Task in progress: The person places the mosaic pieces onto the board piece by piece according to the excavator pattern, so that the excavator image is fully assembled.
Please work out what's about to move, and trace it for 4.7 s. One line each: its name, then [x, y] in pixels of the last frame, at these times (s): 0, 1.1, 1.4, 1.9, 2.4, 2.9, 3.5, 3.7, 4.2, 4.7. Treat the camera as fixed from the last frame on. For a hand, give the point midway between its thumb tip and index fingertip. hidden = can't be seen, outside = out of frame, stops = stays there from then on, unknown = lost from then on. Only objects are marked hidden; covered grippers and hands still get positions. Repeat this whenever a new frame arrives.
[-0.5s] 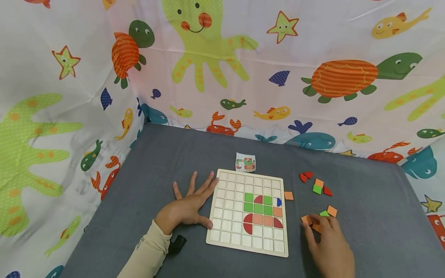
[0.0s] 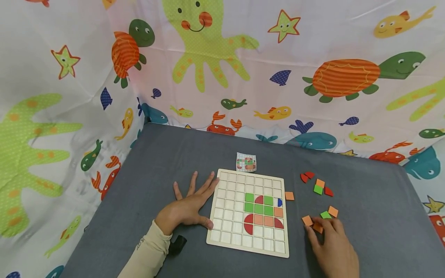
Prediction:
orange square tile: [307, 221] [284, 225] [267, 231] [258, 231] stops
right hand: [310, 224] [284, 226] [267, 230] [258, 233] [259, 233] [258, 234] [254, 233] [253, 232] [276, 223] [307, 223]

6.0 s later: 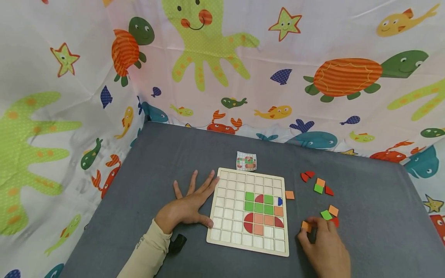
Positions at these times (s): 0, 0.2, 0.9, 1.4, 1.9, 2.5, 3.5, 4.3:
orange square tile: [306, 227] [296, 225] [270, 232] stops
right hand: [305, 226] [296, 225] [269, 230] [268, 231] [267, 230] [268, 231] [288, 226] [326, 224]

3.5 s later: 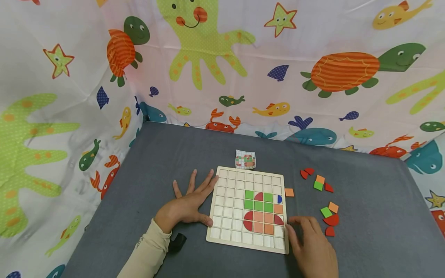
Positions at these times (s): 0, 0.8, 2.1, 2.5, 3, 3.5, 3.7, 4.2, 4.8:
red quarter-circle tile: [329, 222] [328, 221] [288, 229] [279, 231] stops
right hand: [288, 223] [327, 221] [288, 229] [279, 231] [279, 231] [279, 232] [280, 233] [280, 232] [293, 225]

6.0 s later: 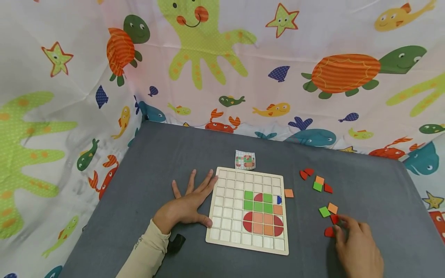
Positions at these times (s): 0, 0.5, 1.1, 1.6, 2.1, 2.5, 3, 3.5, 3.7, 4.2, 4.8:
red quarter-circle tile: [329, 232] [329, 231] [330, 231] [326, 230] [291, 206] [267, 189] [250, 185] stops
right hand: [338, 220] [325, 229] [327, 230] [321, 226] [287, 205] [265, 189] [249, 186] [247, 186] [247, 187] [248, 186] [252, 185]

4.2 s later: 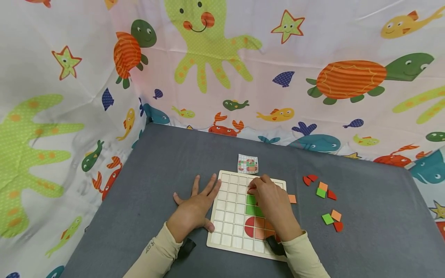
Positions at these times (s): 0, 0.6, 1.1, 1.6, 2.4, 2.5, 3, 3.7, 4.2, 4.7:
orange square tile: [292, 199] [292, 199] [291, 199] [290, 199] [291, 199] [291, 198] [288, 195] [262, 191] stops
right hand: [250, 191] [254, 189] [286, 192] [291, 199] [290, 198] [291, 197] [286, 194] [262, 191] [259, 193] [256, 190]

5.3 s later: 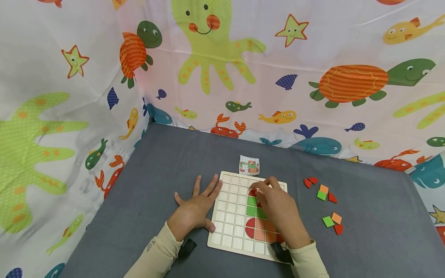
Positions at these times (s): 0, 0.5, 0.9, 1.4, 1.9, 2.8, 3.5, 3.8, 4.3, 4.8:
red quarter-circle tile: [332, 198] [332, 198] [332, 198] [332, 198] [332, 198] [332, 200] [282, 191] [273, 192] stops
right hand: [254, 191] [274, 190] [299, 191] [320, 195] [329, 197] [329, 199] [280, 191] [272, 192] [269, 194] [269, 195]

